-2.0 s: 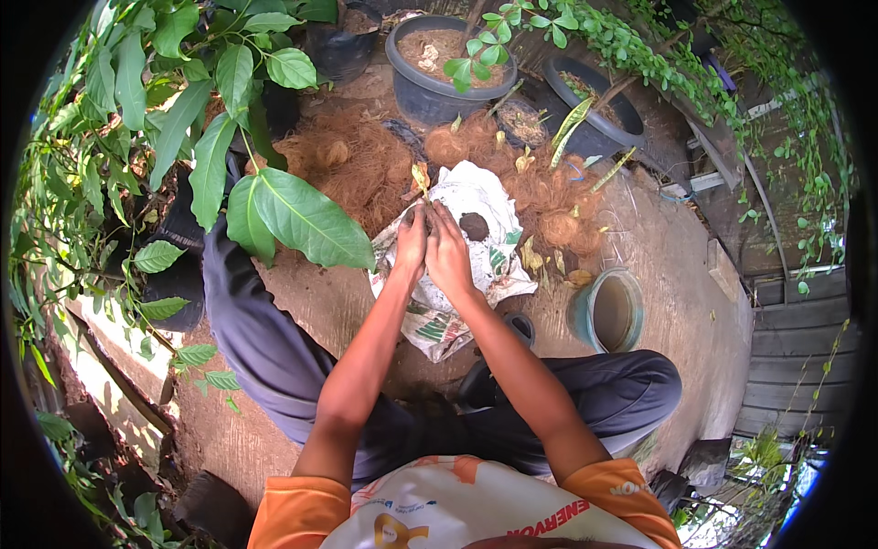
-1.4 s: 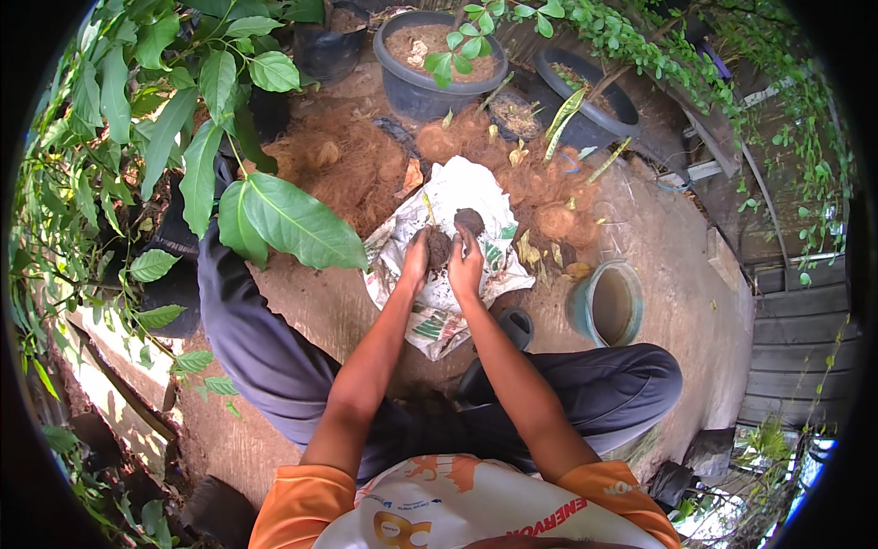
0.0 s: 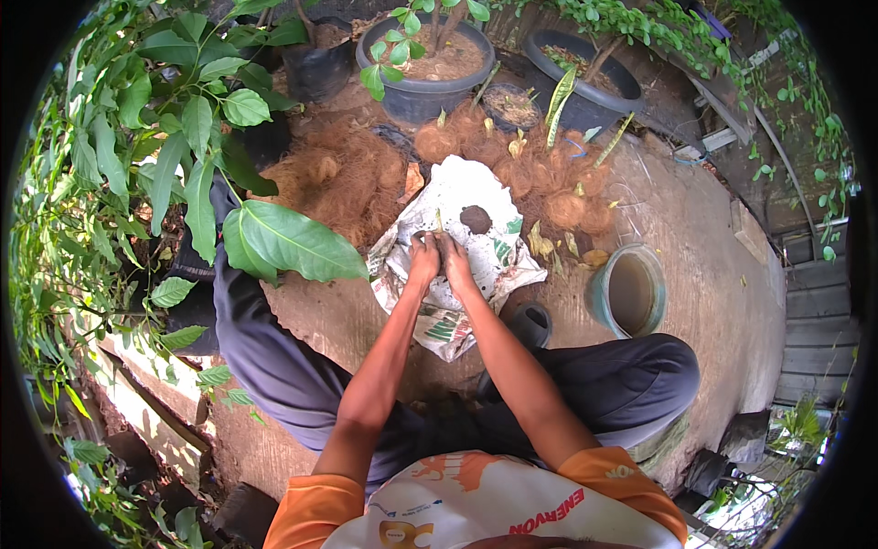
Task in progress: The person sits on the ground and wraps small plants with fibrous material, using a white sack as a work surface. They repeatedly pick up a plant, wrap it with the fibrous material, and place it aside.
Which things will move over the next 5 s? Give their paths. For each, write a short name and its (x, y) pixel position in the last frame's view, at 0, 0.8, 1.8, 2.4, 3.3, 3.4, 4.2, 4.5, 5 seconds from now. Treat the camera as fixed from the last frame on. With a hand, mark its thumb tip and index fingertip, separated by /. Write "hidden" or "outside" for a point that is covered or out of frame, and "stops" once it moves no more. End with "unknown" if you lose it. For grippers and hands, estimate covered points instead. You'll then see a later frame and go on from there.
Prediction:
soil ball with small plant: (439, 247) (442, 255) (457, 242) (455, 245) (458, 225) (456, 224) (433, 224) stops
left hand: (428, 229)/(422, 234) (447, 255)/(447, 248) (453, 234)/(459, 219) (461, 244)/(463, 232) (440, 206)/(445, 197) (439, 205)/(451, 201) (418, 207)/(439, 203) (409, 201)/(436, 205) (426, 196)/(437, 199)
right hand: (446, 235)/(436, 235) (445, 247)/(436, 243) (462, 223)/(451, 217) (462, 226)/(447, 223) (479, 201)/(460, 199) (474, 202)/(456, 200) (449, 208)/(439, 201) (423, 233)/(429, 201) (446, 212)/(440, 198)

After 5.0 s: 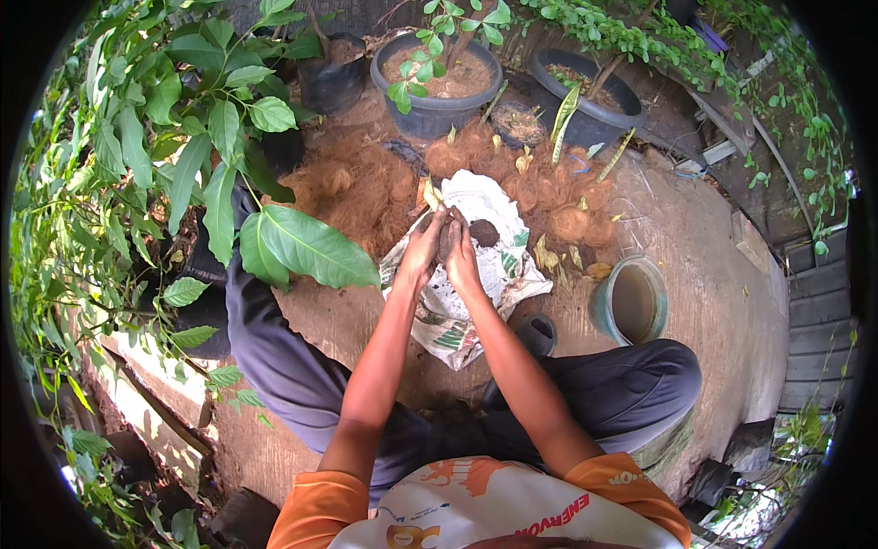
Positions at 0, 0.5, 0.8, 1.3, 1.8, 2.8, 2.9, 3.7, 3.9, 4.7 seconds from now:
soil ball with small plant: (444, 236) (440, 259) (434, 263) (405, 242) (402, 238) (407, 240) (409, 240) (416, 240) stops
left hand: (438, 208)/(447, 212) (413, 214)/(440, 220) (413, 236)/(439, 240) (376, 218)/(409, 218) (373, 216)/(404, 215) (379, 215)/(410, 215) (382, 216)/(413, 216) (389, 213)/(420, 218) stops
right hand: (457, 224)/(451, 210) (491, 209)/(467, 206) (469, 236)/(453, 240) (445, 266)/(457, 252) (445, 265)/(444, 252) (470, 280)/(467, 264) (472, 285)/(475, 266) (457, 287)/(457, 285) (457, 292)/(457, 289) (468, 299)/(460, 295)

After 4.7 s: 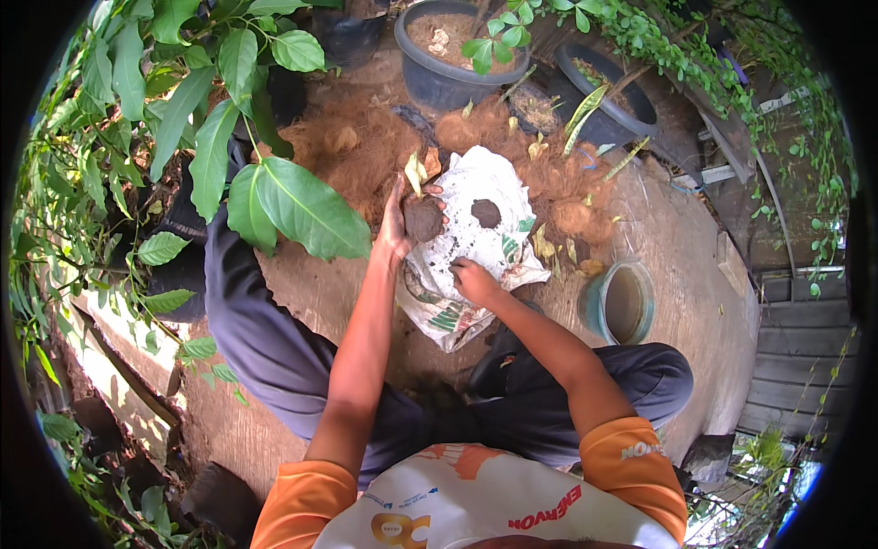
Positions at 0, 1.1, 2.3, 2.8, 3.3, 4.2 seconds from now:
right hand: (461, 279)/(453, 274) (457, 279)/(452, 277) (437, 263)/(439, 263) (448, 272)/(441, 271) (457, 236)/(454, 231) (429, 223)/(427, 201)

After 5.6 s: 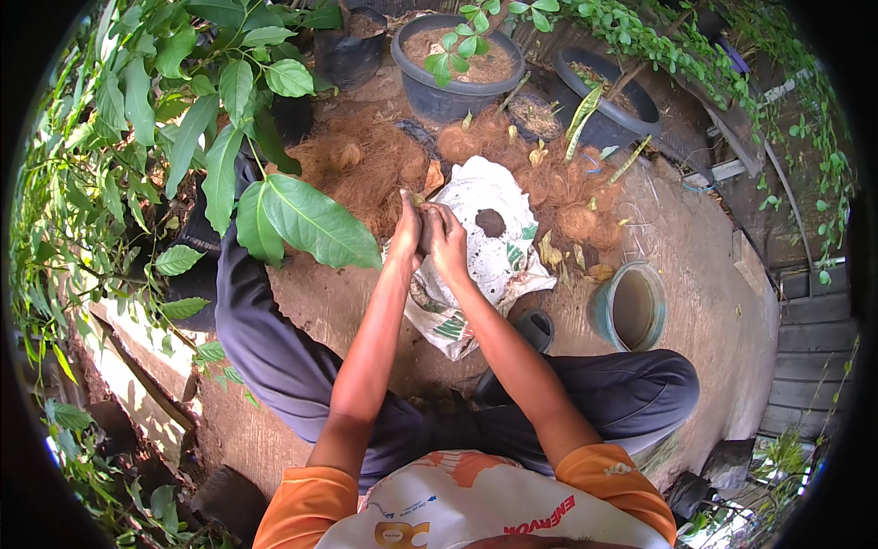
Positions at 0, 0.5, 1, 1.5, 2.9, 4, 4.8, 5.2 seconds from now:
soil ball with small plant: (424, 229) (452, 214) (442, 215) (459, 224) (468, 248) (496, 244) (497, 250) (498, 252)
left hand: (405, 187)/(436, 203) (458, 209)/(458, 192) (435, 205)/(436, 199) (465, 216)/(469, 204) (483, 244)/(483, 237) (302, 180)/(283, 186) (286, 128)/(294, 132) (321, 170)/(300, 144)
right hand: (437, 209)/(427, 204) (470, 197)/(452, 190) (456, 201)/(441, 192) (469, 203)/(455, 195) (486, 223)/(457, 214) (521, 231)/(502, 221) (521, 238)/(505, 228) (522, 241)/(507, 230)

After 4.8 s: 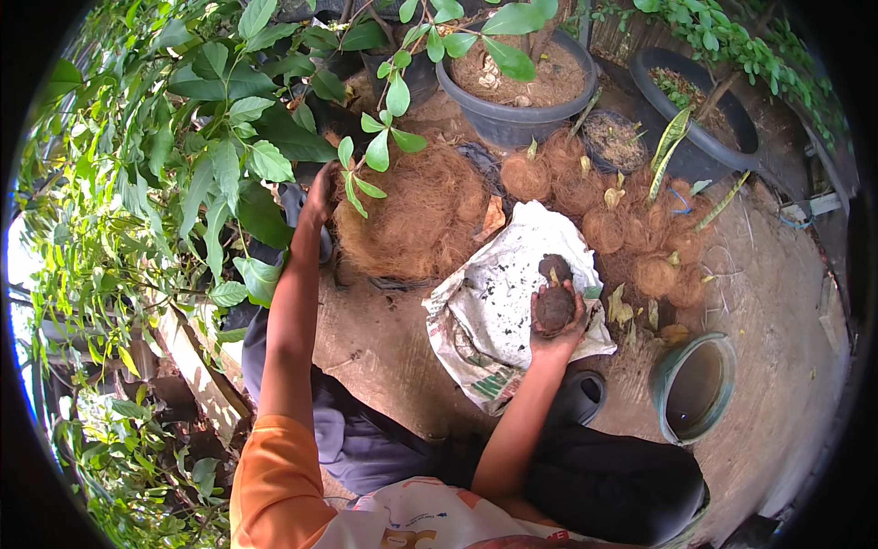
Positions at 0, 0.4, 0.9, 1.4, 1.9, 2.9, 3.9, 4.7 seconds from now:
clump of brown coconut fiber: hidden hidden hidden hidden hidden (441, 193) (409, 168) (409, 173)
left hand: (335, 160)/(347, 161) (375, 203)/(352, 176) (399, 193)/(385, 166) (367, 191)/(369, 194) (330, 168)/(337, 163) (473, 214)/(458, 189) (366, 129)/(367, 123) (358, 145)/(382, 134)

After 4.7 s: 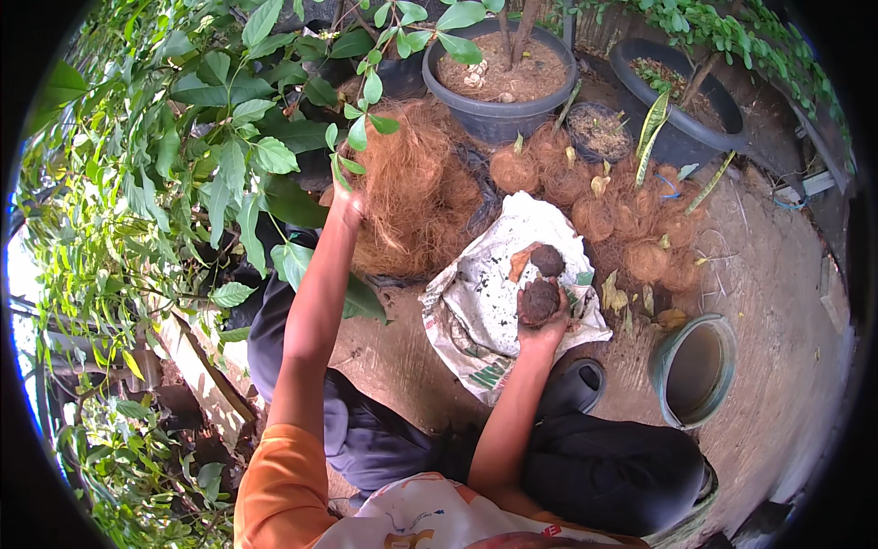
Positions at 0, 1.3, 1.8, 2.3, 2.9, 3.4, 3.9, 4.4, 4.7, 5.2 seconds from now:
soil ball with small plant: (539, 301) (518, 276) (510, 279) (504, 281) (516, 275) (517, 277) (499, 276) (475, 279) (442, 280) (440, 284)
clump of brown coconut fiber: (401, 167) (405, 240) (456, 265) (459, 258) (446, 230) (454, 250) (437, 275) (431, 275) (410, 269) (417, 279)
left hand: (351, 143)/(374, 131) (414, 278)/(400, 249) (432, 322)/(456, 295) (445, 320)/(456, 288) (446, 250)/(424, 224) (455, 280)/(438, 250) (387, 264)/(423, 254) (410, 281)/(427, 264) (380, 274)/(413, 256) (405, 274)/(421, 252)
right hand: (565, 292)/(552, 278) (544, 268)/(533, 252) (537, 266)/(512, 246) (513, 267)/(519, 246) (537, 268)/(542, 247) (524, 273)/(542, 249) (489, 268)/(509, 248) (457, 272)/(482, 249) (458, 276)/(454, 245) (437, 277)/(438, 249)

